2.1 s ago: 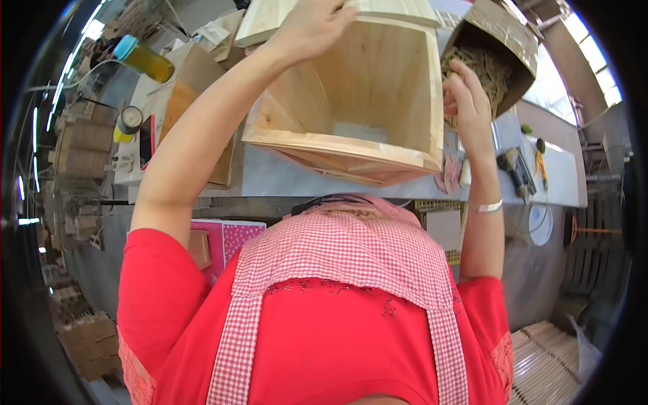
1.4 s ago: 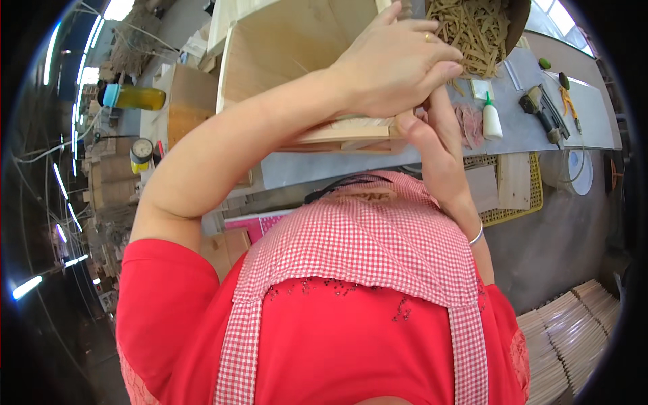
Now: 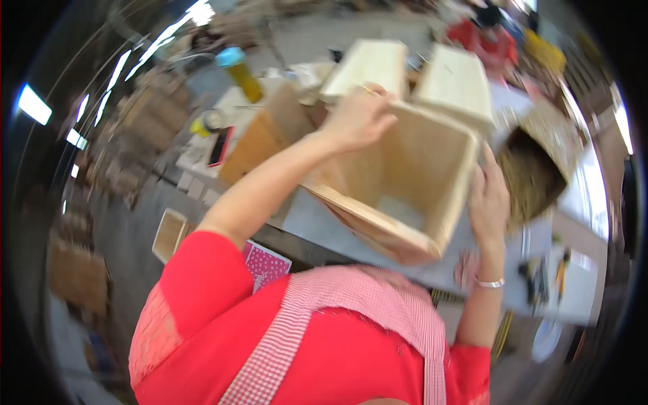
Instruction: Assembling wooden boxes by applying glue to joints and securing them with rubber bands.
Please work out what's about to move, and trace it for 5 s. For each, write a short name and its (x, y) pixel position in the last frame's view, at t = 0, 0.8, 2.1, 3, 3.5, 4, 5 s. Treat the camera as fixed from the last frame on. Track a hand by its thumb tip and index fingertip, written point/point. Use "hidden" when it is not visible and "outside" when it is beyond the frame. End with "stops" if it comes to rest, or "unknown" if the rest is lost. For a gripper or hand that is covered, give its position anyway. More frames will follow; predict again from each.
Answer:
open wooden box: (390, 177) (416, 186) (197, 328) (181, 303) (173, 295) (176, 301) (179, 292)
left hand: (393, 117)/(392, 100) (379, 122)/(374, 102) (196, 351)/(199, 350) (176, 304)/(180, 302) (178, 288)/(167, 289) (175, 292)/(172, 295) (266, 272)/(263, 276)
right hand: (478, 169)/(486, 146) (480, 159)/(484, 138) (313, 228)/(313, 227) (328, 241)/(332, 242) (382, 269)/(386, 271) (380, 316)/(384, 316) (367, 315)/(369, 319)

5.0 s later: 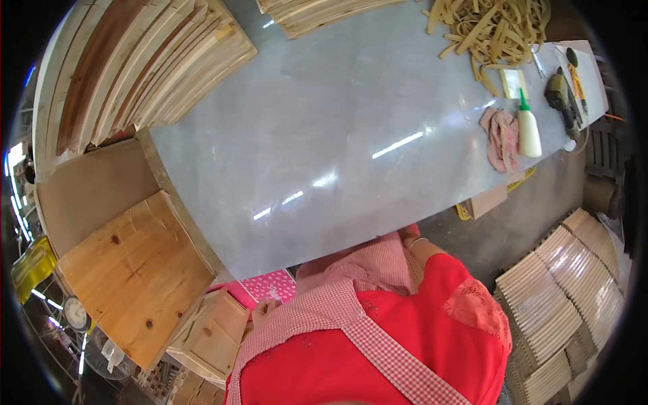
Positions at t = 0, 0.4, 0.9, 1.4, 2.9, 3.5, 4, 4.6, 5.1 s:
pink rag: (500, 139) (500, 139) (307, 194) (463, 124) (491, 159) stops
tapered wooden panel with frame: hidden hidden hidden hidden (383, 170) (317, 180) (279, 214) (307, 198) (331, 247)
tapered wooden panel with frame: hidden hidden hidden hidden hidden hidden (369, 181) (369, 181) (347, 209)
left hand: (274, 300)/(276, 306) (293, 275)/(300, 287) (290, 280)/(299, 281) (290, 275)/(301, 274) (356, 323)/(362, 266) (306, 247)/(308, 225) (301, 279)/(283, 264) (295, 262)/(295, 251) (324, 278)/(318, 277)
right hand: (392, 228)/(397, 227) (489, 177)/(490, 164) (306, 200)/(295, 196) (459, 122)/(462, 111) (481, 398)/outside (378, 102)/(376, 76) (274, 111)/(282, 69) (426, 89)/(425, 69) (445, 132)/(449, 112)

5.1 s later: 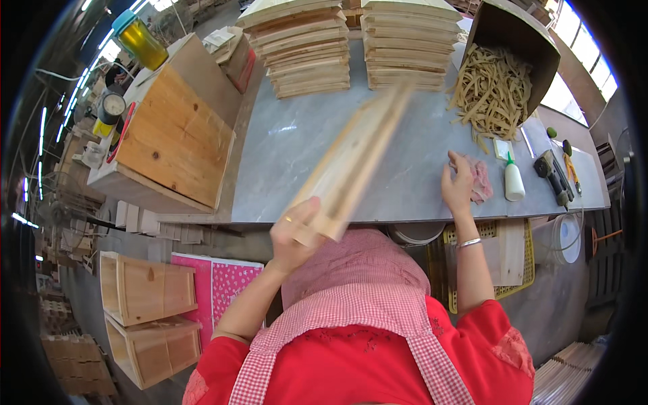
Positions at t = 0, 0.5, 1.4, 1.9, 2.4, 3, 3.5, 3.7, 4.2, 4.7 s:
tapered wooden panel with frame: (349, 162) (370, 172) (396, 185) (382, 198) (393, 184) (395, 182) (391, 193) stops
tapered wooden panel with frame: (364, 172) (348, 186) (344, 175) (338, 175) (337, 180) (340, 182) (372, 196) stops
tapered wooden panel with cross brace: outside outside outside outside outside (277, 30) (320, 195) (324, 197) (273, 189) (313, 193)
left hand: (319, 227)/(319, 211) (298, 221)/(304, 217) (308, 221)/(304, 221) (306, 220)/(304, 219) (265, 83)/(278, 97) (250, 61)/(252, 62) (276, 249)/(284, 230) (285, 248)/(291, 234) (248, 258)/(224, 240) (280, 265)/(288, 251)
right hand: (446, 167)/(450, 154) (414, 125)/(417, 120) (380, 116)/(385, 111) (379, 118)/(384, 113) (380, 121)/(385, 111) (382, 119)/(388, 111) (419, 93)/(414, 94) (381, 109)/(384, 97) (344, 86)/(349, 78) (414, 140)/(410, 126)

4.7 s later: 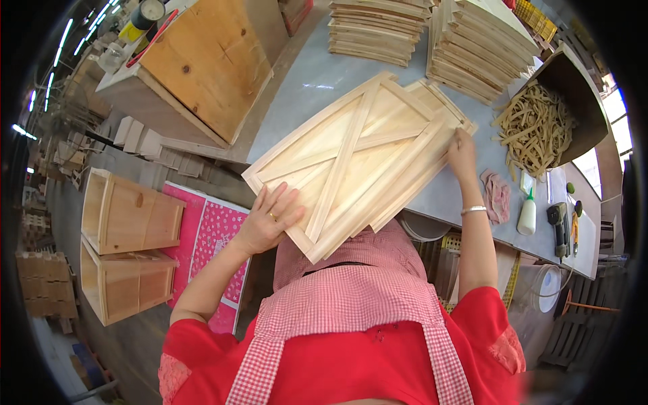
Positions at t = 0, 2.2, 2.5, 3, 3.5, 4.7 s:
tapered wooden panel with cross brace: (344, 157) (378, 170) (376, 174) (371, 179) (377, 177) (391, 172)
tapered knotty wooden panel: hidden (320, 147) (320, 152) (321, 149) (333, 147) (348, 145)
left hand: (287, 222)/(302, 210) (275, 199)/(275, 191) (276, 201)/(275, 193) (273, 195)/(271, 189) (282, 194)/(279, 188) (385, 140)/(393, 127)
right hand: (453, 141)/(454, 126) (401, 99)/(411, 96) (403, 100)/(411, 99) (392, 106)/(395, 105) (405, 110)/(408, 107) (521, 195)/(536, 200)

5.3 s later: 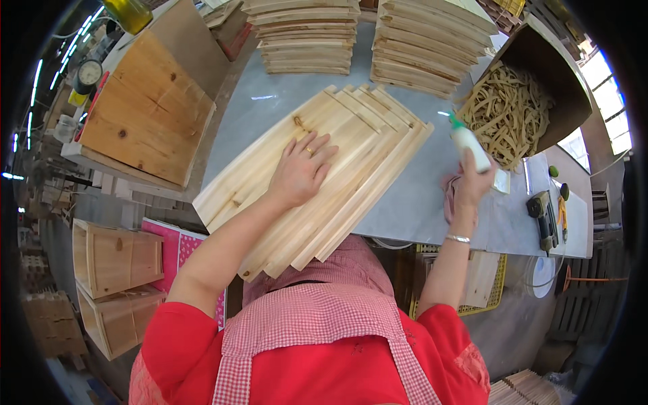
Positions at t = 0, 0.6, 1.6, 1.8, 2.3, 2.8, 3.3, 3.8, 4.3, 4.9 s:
white glue bottle with green nozzle: (468, 144) (409, 97) (394, 96) (427, 120) (387, 103) (423, 132) (363, 100) (408, 139) (421, 162) (352, 237)
left hand: (325, 165)/(333, 149) (325, 168)/(333, 151) (325, 167)/(332, 149) (325, 167)/(332, 149) (328, 167)/(333, 150) (326, 167)/(333, 149) (329, 167)/(333, 149) (327, 165)/(333, 147) (327, 163)/(332, 146) (334, 156)/(339, 140)
right hand: (468, 151)/(480, 153) (405, 101)/(423, 91) (394, 96)/(411, 91) (425, 120)/(441, 112) (389, 100)/(407, 100) (422, 131)/(439, 125) (363, 98)/(384, 96) (409, 140)/(428, 132) (431, 159)/(436, 163) (367, 229)/(378, 222)

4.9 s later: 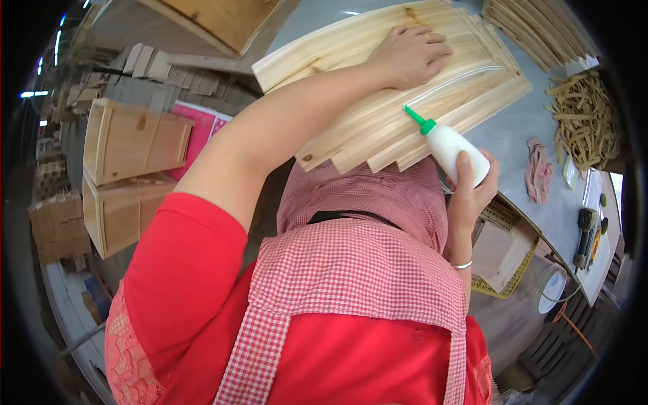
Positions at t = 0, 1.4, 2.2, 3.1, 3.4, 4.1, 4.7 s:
white glue bottle with green nozzle: (454, 152) (526, 117) (415, 188) (534, 131) (532, 115) (456, 182) (413, 196)
left hand: (441, 64)/(447, 51) (430, 64)/(440, 52) (442, 62)/(447, 49) (376, 70)/(384, 46) (373, 74)/(384, 50) (383, 69)/(391, 46) (233, 61)/(229, 55)
right hand: (463, 152)/(471, 151) (535, 122)/(530, 129) (423, 192)/(437, 181) (541, 135)/(537, 143) (539, 117)/(536, 130) (463, 185)/(475, 182) (423, 202)/(435, 188)

